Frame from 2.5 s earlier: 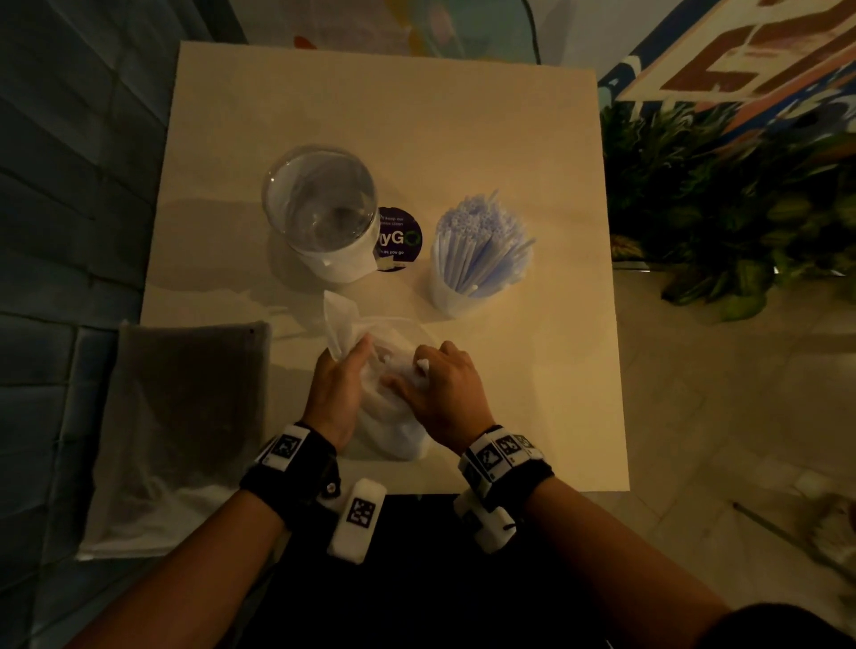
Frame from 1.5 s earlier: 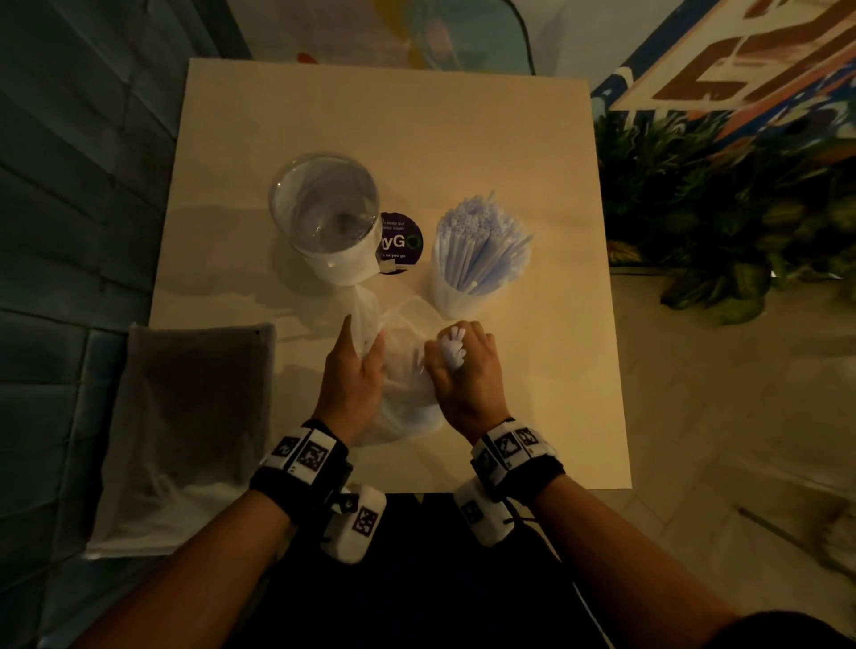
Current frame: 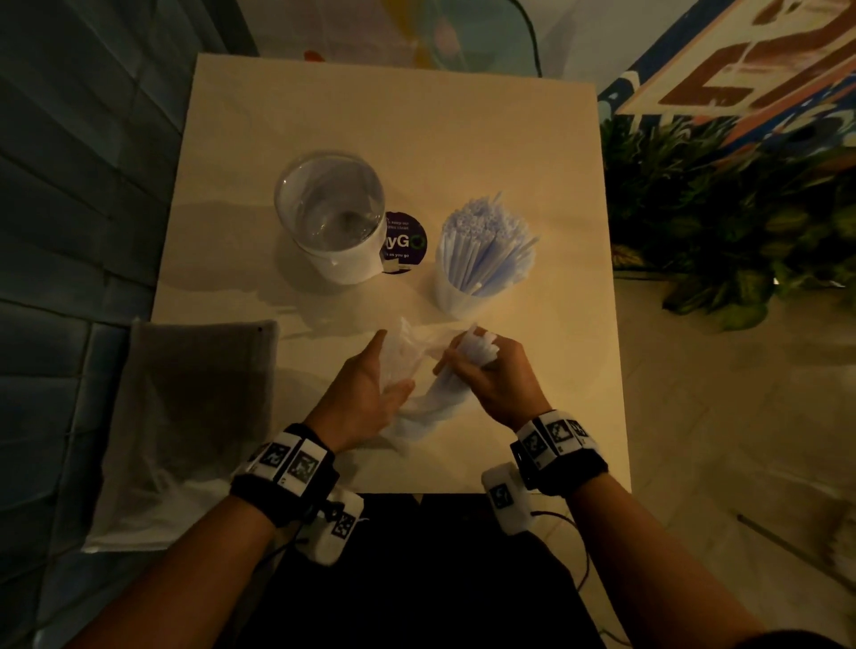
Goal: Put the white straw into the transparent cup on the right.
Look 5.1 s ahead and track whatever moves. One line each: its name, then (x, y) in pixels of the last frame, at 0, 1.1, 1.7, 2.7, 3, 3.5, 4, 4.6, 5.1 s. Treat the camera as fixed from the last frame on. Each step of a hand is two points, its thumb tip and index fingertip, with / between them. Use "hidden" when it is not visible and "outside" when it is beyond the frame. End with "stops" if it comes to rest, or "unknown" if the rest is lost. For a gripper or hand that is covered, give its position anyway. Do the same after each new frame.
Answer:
bunch of white straws: (452, 377) (433, 367) (466, 334) (598, 260) (557, 276) (465, 297) (376, 252) (485, 264) (563, 252)
clear plastic bag: (408, 381) (397, 364) (412, 363) (388, 389) (397, 407) stops
left hand: (415, 378)/(403, 333) (382, 322)/(374, 302) (403, 326)/(406, 306) (378, 316)/(349, 347) (433, 342)/(382, 280) (480, 350)/(462, 351) (437, 273)/(418, 288) (514, 310)/(501, 310) (456, 330)/(445, 296)
right hand: (447, 350)/(444, 366) (419, 360)/(420, 363) (452, 287)/(462, 294) (619, 177)/(622, 199) (553, 202)/(565, 221) (447, 245)/(467, 217) (545, 242)/(491, 248) (499, 285)/(473, 268) (552, 205)/(548, 231)

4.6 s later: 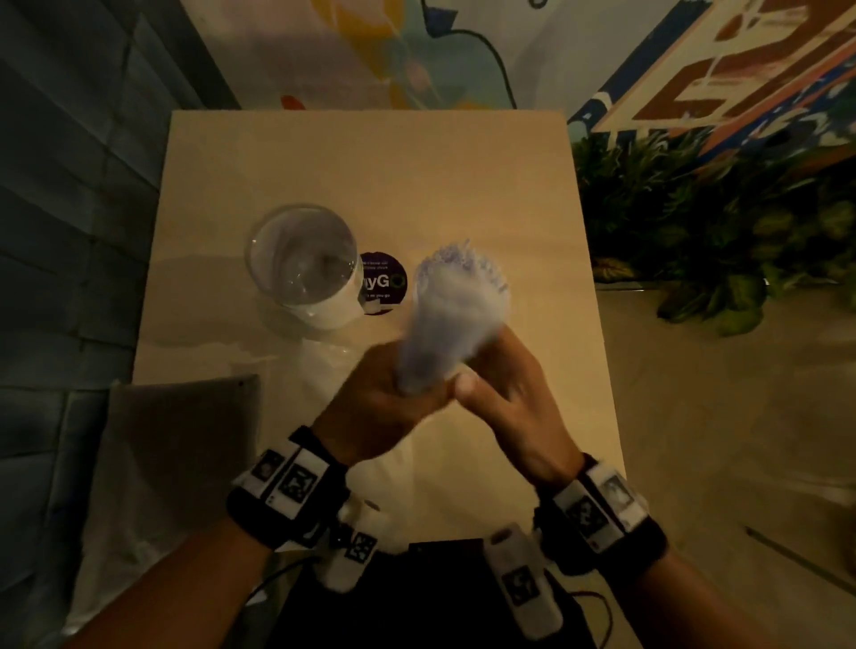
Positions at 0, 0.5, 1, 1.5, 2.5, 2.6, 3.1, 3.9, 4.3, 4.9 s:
bunch of white straws: (444, 332) (525, 313) (520, 273) (487, 271) (471, 286) (467, 282) (460, 286) (460, 281) (461, 279) (469, 280)
left hand: (477, 378)/(465, 377) (434, 380)/(420, 346) (450, 328)/(445, 325) (443, 312)/(438, 318) (481, 336)/(439, 247) (482, 328)/(444, 246) (469, 340)/(436, 260) (480, 324)/(447, 255) (469, 319)/(439, 251) (459, 322)/(419, 257)
right hand: (455, 359)/(436, 331) (510, 264)/(508, 293) (512, 221)/(510, 250) (457, 256)/(470, 260) (448, 322)/(476, 257) (443, 311)/(458, 267) (461, 328)/(489, 253) (441, 323)/(451, 262) (455, 311)/(476, 245) (465, 318)/(494, 258)

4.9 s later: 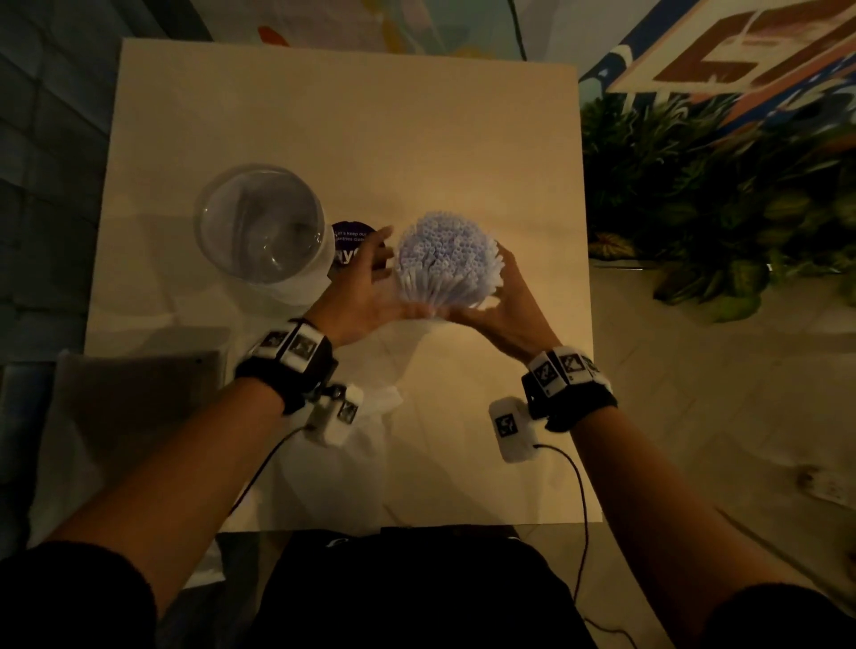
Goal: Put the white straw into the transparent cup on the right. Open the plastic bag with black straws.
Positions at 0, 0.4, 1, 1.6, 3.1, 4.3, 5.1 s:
clear plastic bag: (337, 452) (337, 452) (360, 443) (445, 433) stops
plastic bag of black straws: (127, 448) (127, 448) (139, 457) (181, 440) (151, 449) (166, 458) (106, 451)
left hand: (432, 313)/(395, 235) (232, 429)/(208, 424) (172, 467)/(91, 439) (220, 491)/(194, 489) (255, 518)/(263, 527) (252, 544)/(244, 580) (267, 464)/(235, 467)
right hand: (439, 308)/(478, 241) (415, 404)/(432, 387) (388, 479)/(360, 424) (455, 466)/(462, 407) (264, 528)/(263, 547) (322, 373)/(325, 402) (250, 409)/(265, 421)

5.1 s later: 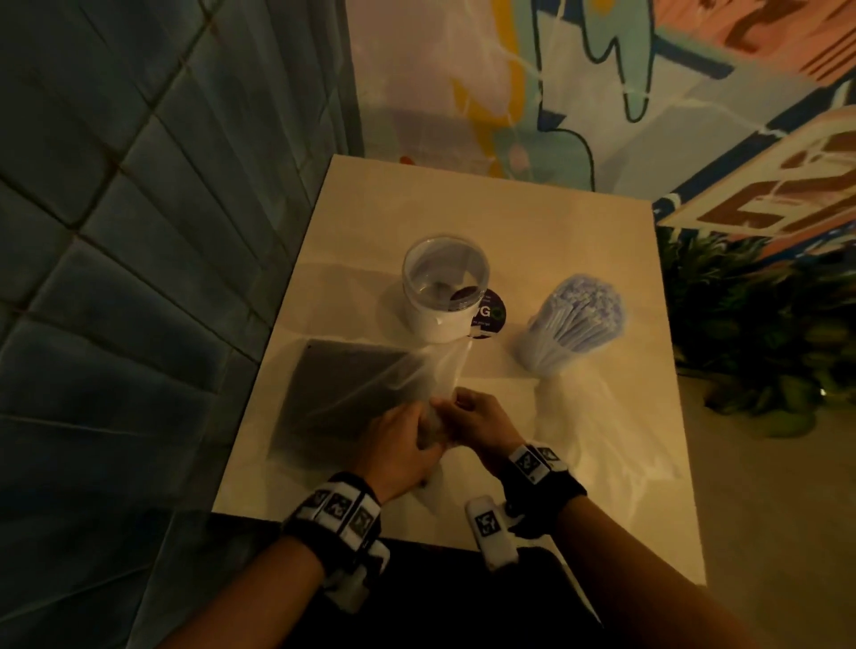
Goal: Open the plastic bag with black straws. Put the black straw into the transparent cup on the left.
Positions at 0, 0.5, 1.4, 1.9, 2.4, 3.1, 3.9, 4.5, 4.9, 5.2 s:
plastic bag of black straws: (361, 399) (351, 396) (349, 388) (350, 389) (365, 408) (360, 416) (365, 411) (371, 414) stops
bunch of black straws: hidden hidden hidden hidden hidden hidden (461, 421) (469, 414) (471, 405) (482, 404)
left hand: (450, 441)/(430, 437) (419, 412)/(417, 422) (416, 395)/(413, 390) (398, 398)/(387, 396) (372, 452)/(379, 369) (375, 453)/(368, 379) (389, 442)/(366, 383) stops
right hand: (433, 399)/(435, 415) (419, 400)/(418, 399) (420, 390)/(421, 384) (450, 391)/(441, 384) (421, 429)/(430, 410) (405, 419)/(418, 399) (435, 426)/(442, 425) (451, 405)/(457, 404) (448, 383)/(444, 394) (473, 380)/(468, 384)

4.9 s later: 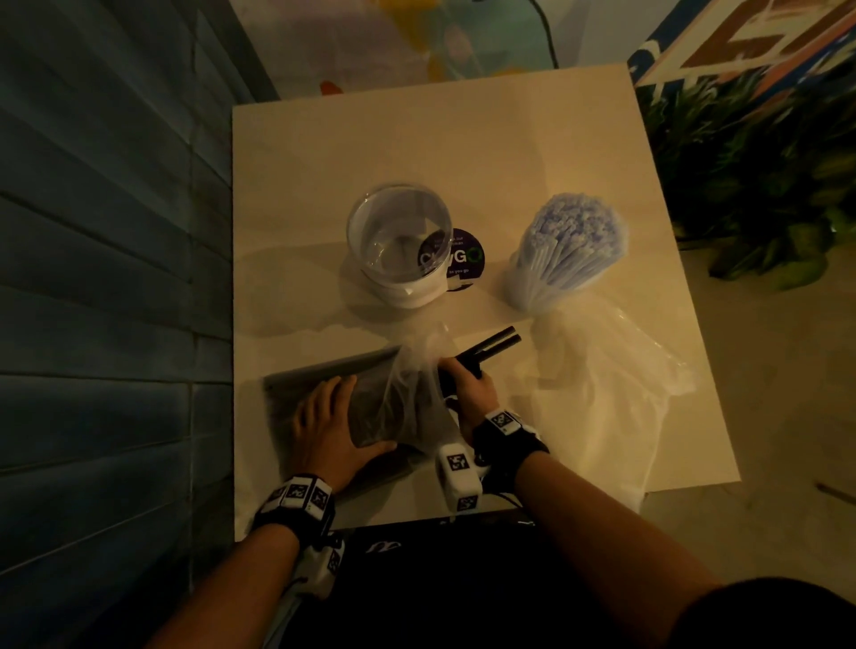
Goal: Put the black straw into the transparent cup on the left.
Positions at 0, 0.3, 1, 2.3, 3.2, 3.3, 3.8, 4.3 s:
bunch of black straws: (468, 361) (479, 358) (564, 250) (467, 180) (411, 253) stops
bunch of black straws: hidden hidden hidden hidden (470, 395) (469, 393) (470, 367) (487, 361)
wide transparent cup: (401, 245) (401, 245) (401, 245) (415, 260) (425, 273) stops
left hand: (393, 442)/(351, 378) (393, 441)/(351, 379) (396, 428)/(355, 365) (410, 308)/(410, 308) (378, 360)/(366, 344) (383, 409)/(353, 366) (397, 425)/(362, 374) (398, 427)/(364, 374)
right hand: (435, 357)/(435, 366) (462, 346)/(458, 350) (522, 227)/(516, 250) (424, 166)/(433, 170) (474, 402)/(479, 420) (456, 411)/(461, 428) (436, 390)/(437, 396) (447, 363)/(444, 371)

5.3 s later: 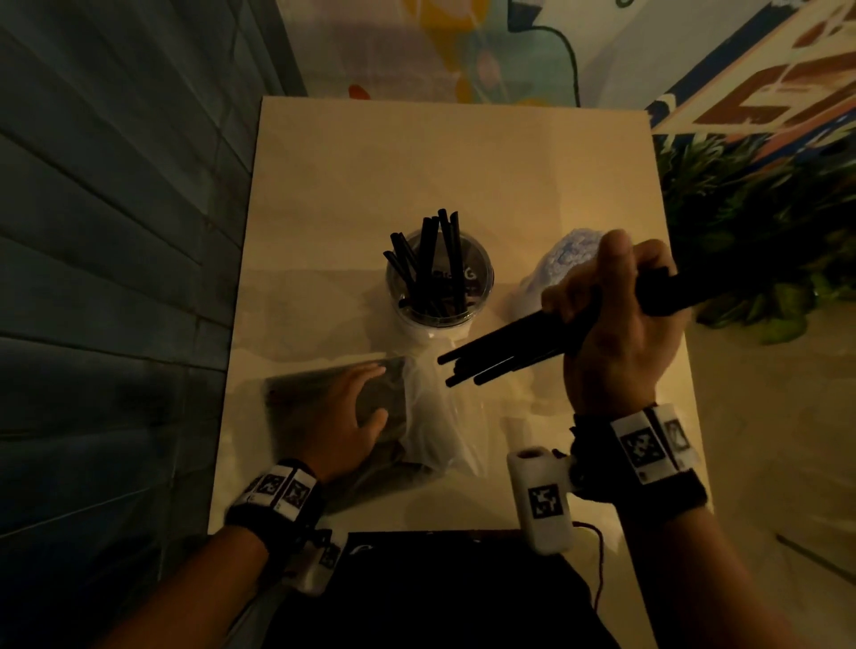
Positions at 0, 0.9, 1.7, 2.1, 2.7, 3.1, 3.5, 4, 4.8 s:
bunch of black straws: (609, 310) (561, 203) (460, 268) hidden hidden hidden hidden hidden hidden
bunch of black straws: hidden hidden hidden hidden hidden hidden hidden (456, 389) (500, 383)
left hand: (390, 406)/(383, 365) (393, 360)/(394, 368) (383, 414)/(370, 389) (392, 443)/(369, 378) (391, 442)/(366, 373) (396, 448)/(368, 378) stops
right hand: (603, 234)/(601, 273) (497, 189)/(503, 211) (470, 238)/(466, 237) (537, 280)/(523, 289) (421, 413)/(416, 393) (436, 415)/(420, 401) (434, 403)/(427, 398) (420, 405)/(423, 413) (474, 377)/(479, 386)

